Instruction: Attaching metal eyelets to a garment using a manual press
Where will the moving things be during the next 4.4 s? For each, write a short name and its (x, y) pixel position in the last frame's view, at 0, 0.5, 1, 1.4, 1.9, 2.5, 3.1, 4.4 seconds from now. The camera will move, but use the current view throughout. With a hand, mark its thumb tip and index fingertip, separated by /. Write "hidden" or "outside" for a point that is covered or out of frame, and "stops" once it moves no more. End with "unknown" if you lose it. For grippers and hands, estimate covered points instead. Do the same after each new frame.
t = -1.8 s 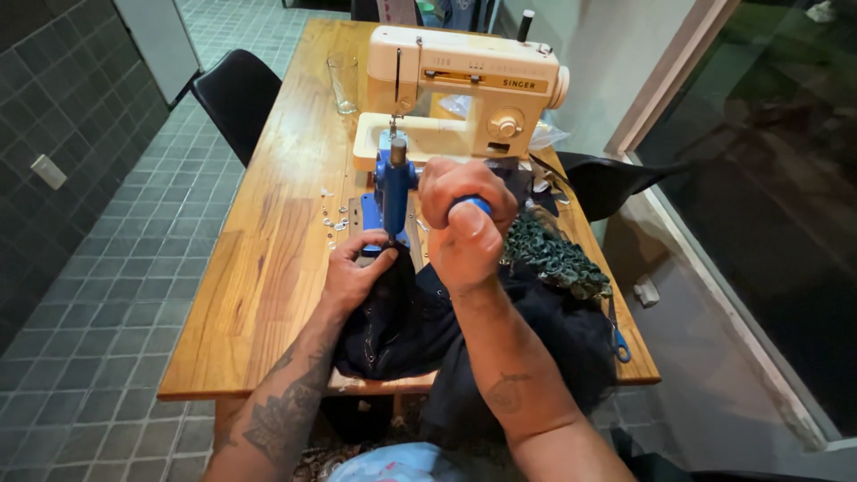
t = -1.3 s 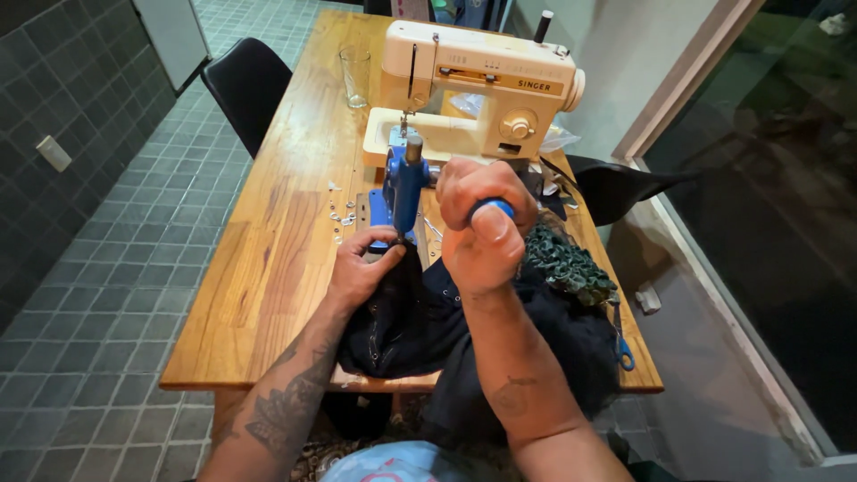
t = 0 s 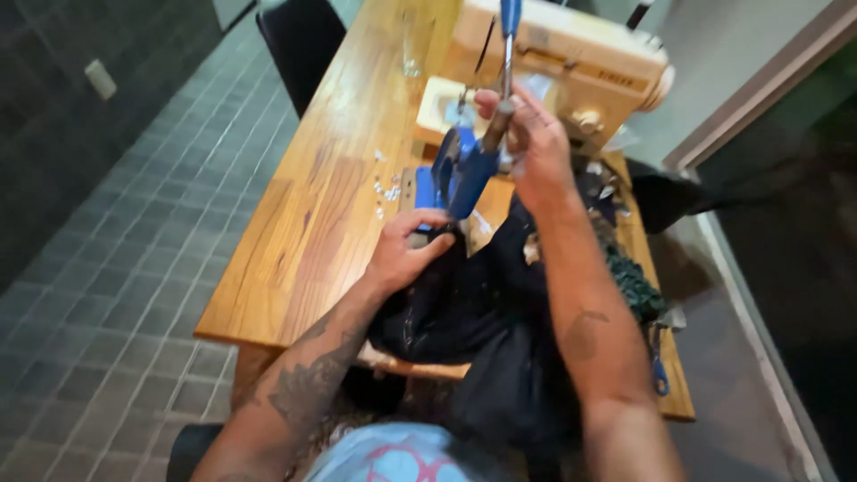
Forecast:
metal press lever with blue grip: (509, 60) (511, 80) stops
black garment: (482, 315) (490, 314) (500, 312) (496, 312) (490, 318) (484, 321) (486, 322) (495, 290)
left hand: (450, 238)/(447, 226) (447, 233)/(437, 222) (447, 254)/(441, 245) (409, 279)/(403, 264) (407, 289)/(407, 274) (384, 286)/(374, 274) (406, 282)/(406, 278) (408, 307)/(411, 300)
right hand: (516, 103)/(505, 80) (453, 249)/(452, 225) (470, 267)/(480, 253) (475, 278)/(475, 263) (486, 264)/(499, 282) (481, 277)/(497, 270) (479, 280)/(488, 284) (422, 326)/(427, 314)

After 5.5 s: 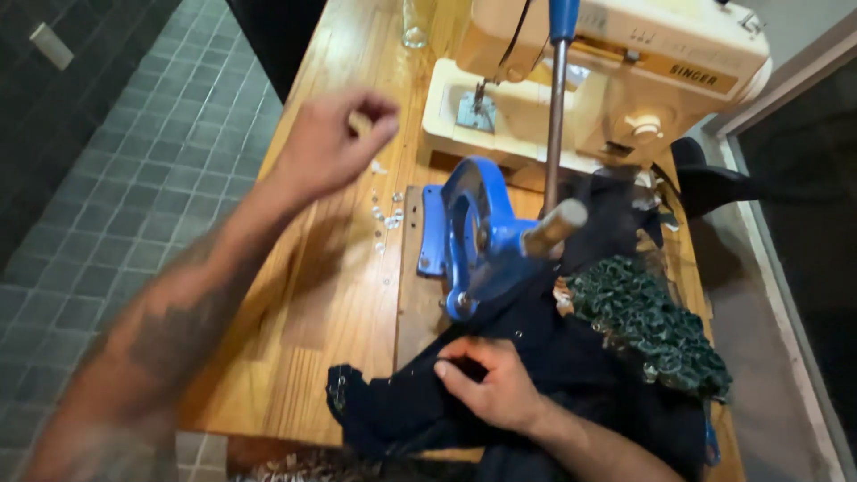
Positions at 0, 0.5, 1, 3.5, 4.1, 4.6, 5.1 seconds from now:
black garment: (549, 375) (561, 350) (560, 363) (561, 351) (539, 361) (547, 355) (552, 357)
large clear jar of eyelets: hidden hidden outside (439, 8) (346, 80) (338, 96) (360, 99)
left hand: (394, 122)/(398, 112) outside outside outside (366, 65)/(339, 79) (324, 72)/(334, 66) (357, 54)/(364, 44)
right hand: (439, 364)/(441, 361) (438, 367)/(440, 365) (444, 374)/(441, 391) (443, 362)/(436, 370) (438, 364)/(438, 359) stops

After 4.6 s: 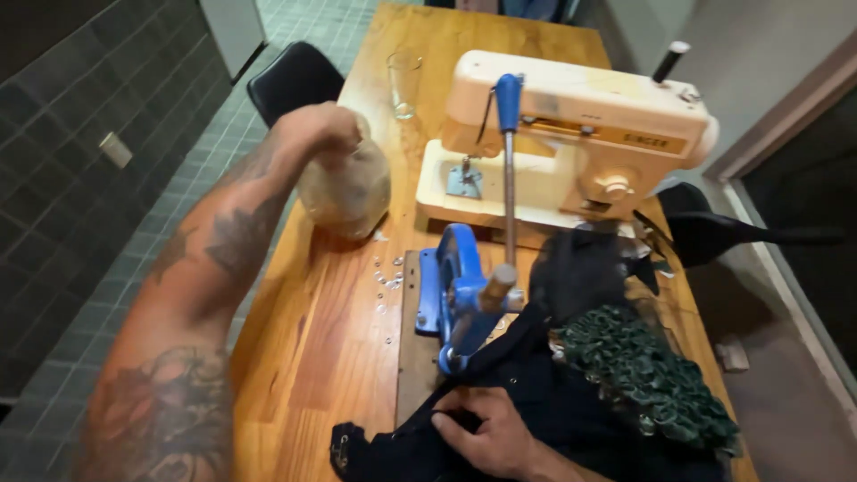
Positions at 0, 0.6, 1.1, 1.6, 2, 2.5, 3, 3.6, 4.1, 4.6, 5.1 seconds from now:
large clear jar of eyelets: (345, 181) (361, 182) (357, 182) (366, 185) stops
left hand: (334, 162)/(344, 156) (360, 147)/(366, 138) (365, 150)/(360, 148) (351, 170)/(360, 167) (391, 170)/(389, 156) (412, 156)/(401, 144) (382, 159)/(369, 149) (388, 137)/(364, 130) (374, 143)/(354, 137) (352, 200)/(365, 197) (369, 284)/(371, 282)

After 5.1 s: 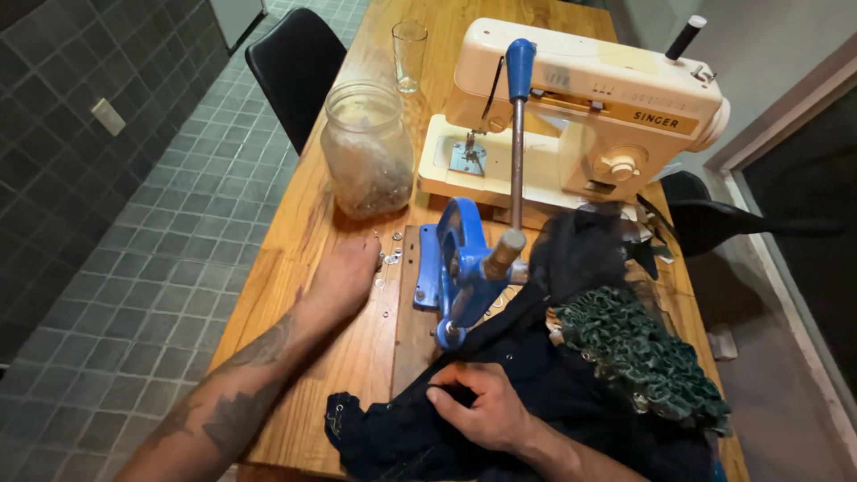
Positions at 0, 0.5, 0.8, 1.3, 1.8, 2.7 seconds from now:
black garment: (536, 382) (547, 393) (552, 405) (544, 401) stops
large clear jar of eyelets: (367, 154) (367, 154) (367, 154) (367, 154) (367, 154) (377, 131)
left hand: (370, 259)/(372, 257) (388, 266)/(378, 259) (384, 259)/(383, 250) (369, 259)/(381, 222) (355, 244)/(364, 232) (388, 188)/(343, 143)

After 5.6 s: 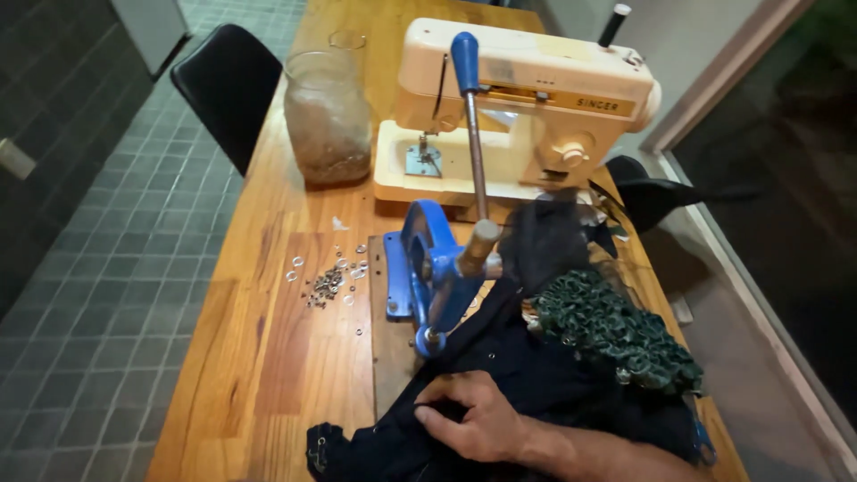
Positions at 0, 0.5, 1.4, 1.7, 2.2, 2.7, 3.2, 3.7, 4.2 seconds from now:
black garment: (522, 382) (532, 375) (528, 381) (539, 410) (528, 460) (509, 446) (506, 452) stops
left hand: outside (489, 422)/(480, 419) (510, 445)/(480, 425) (444, 411)/(436, 388) (419, 446)/(409, 433) (397, 453)/(388, 432) (409, 427)/(408, 413) (403, 429)/(401, 417) (397, 427)/(398, 423)
right hand: (419, 410)/(420, 405) (422, 405)/(422, 401) (420, 406)/(422, 401) (430, 409)/(434, 412) (446, 401)/(446, 397) (462, 378)/(456, 370) (456, 391)/(452, 376) (444, 404)/(442, 399) (441, 394)/(437, 389)

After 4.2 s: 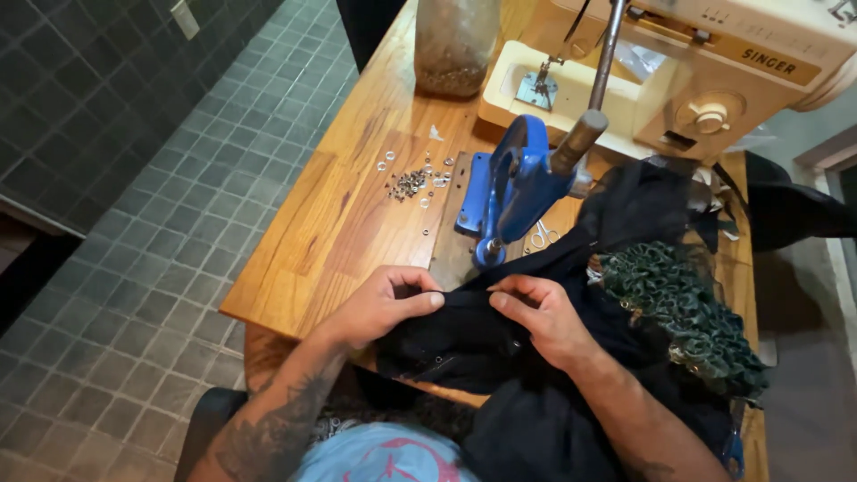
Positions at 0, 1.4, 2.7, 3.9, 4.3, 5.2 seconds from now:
black garment: (529, 361) (536, 369) (526, 367) (539, 392) (537, 388) (533, 388)
left hand: (444, 307)/(445, 306) (406, 288)/(409, 290) (439, 304)/(443, 290) (465, 314)/(467, 303) (459, 316)/(461, 304) (466, 324)/(466, 312)
right hand: (490, 298)/(488, 294) (504, 318)/(500, 279) (511, 298)/(523, 267) (474, 330)/(480, 302) (486, 311)/(487, 302) (473, 325)/(475, 313)

